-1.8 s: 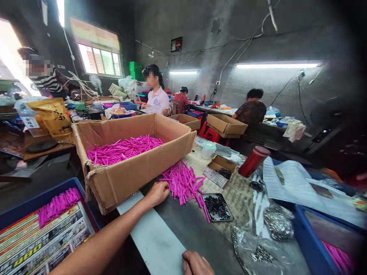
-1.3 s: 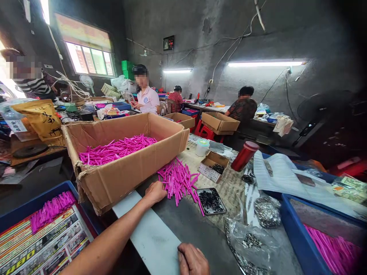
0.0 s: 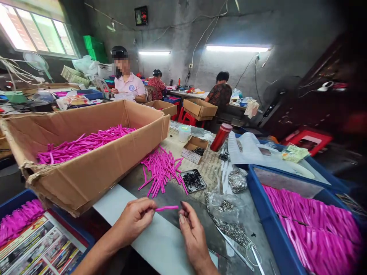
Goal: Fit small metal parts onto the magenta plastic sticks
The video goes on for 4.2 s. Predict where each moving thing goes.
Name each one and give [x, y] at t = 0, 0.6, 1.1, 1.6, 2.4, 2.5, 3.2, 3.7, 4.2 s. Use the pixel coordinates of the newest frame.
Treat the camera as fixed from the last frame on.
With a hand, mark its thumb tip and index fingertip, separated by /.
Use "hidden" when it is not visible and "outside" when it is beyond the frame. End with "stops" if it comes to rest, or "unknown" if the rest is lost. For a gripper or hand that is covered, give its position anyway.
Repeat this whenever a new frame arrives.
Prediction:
magenta plastic stick: [166, 208] [178, 205] [178, 193] [177, 194] [178, 195] [178, 196] [179, 197] [179, 195] [180, 194]
small black metal part: hidden hidden hidden hidden [188, 184] [186, 186] [183, 188] stops
left hand: [152, 209]/[156, 216] [181, 202]/[182, 204] [181, 187]/[181, 192] [180, 188]/[180, 195] [182, 191]/[181, 199] [182, 192]/[182, 199] [183, 194]/[182, 201] stops
right hand: [181, 217]/[181, 205] [185, 216]/[180, 218] [196, 183]/[194, 186] [193, 185]/[191, 186] [189, 183]/[190, 187] [188, 184]/[189, 188] [184, 187]/[184, 188] stops

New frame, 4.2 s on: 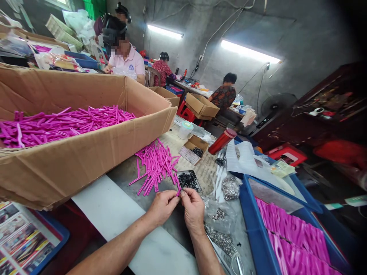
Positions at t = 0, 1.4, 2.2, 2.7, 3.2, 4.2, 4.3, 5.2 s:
left hand: [178, 198]/[179, 206] [180, 199]/[180, 208] [179, 197]/[182, 195] [179, 197]/[181, 194] [179, 197]/[182, 194] [178, 197]/[182, 197] stops
right hand: [182, 192]/[182, 191] [219, 201]/[216, 199] [219, 212]/[213, 214] [218, 212]/[214, 214] [222, 212]/[217, 214] [199, 236]/[194, 239] stops

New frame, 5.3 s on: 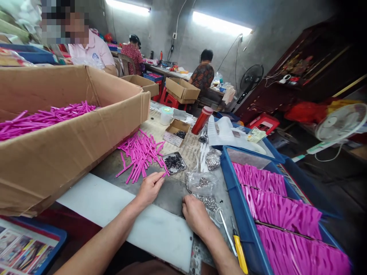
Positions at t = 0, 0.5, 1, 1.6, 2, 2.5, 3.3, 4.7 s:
magenta plastic stick: [163, 176] [171, 178] [183, 191] [188, 196] stops
left hand: [163, 178]/[168, 175] [169, 184]/[175, 176] [181, 201]/[186, 190] [186, 204]/[193, 194] stops
right hand: [187, 204]/[183, 206] [186, 196]/[184, 197] [191, 193]/[189, 195] [194, 194]/[189, 197] [192, 196]/[189, 198] [191, 196]/[189, 196] [190, 196]/[188, 196] [193, 196]/[187, 200]

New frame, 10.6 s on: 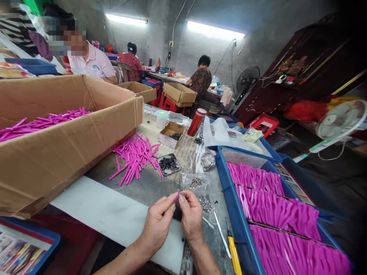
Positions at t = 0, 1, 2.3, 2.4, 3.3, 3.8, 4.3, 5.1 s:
right hand: [181, 195]/[179, 197] [183, 195]/[179, 200] [181, 196]/[179, 198] [181, 197]/[179, 200] [181, 196]/[179, 203] [183, 195]/[180, 206] [184, 196]/[181, 204] [183, 197]/[179, 202]

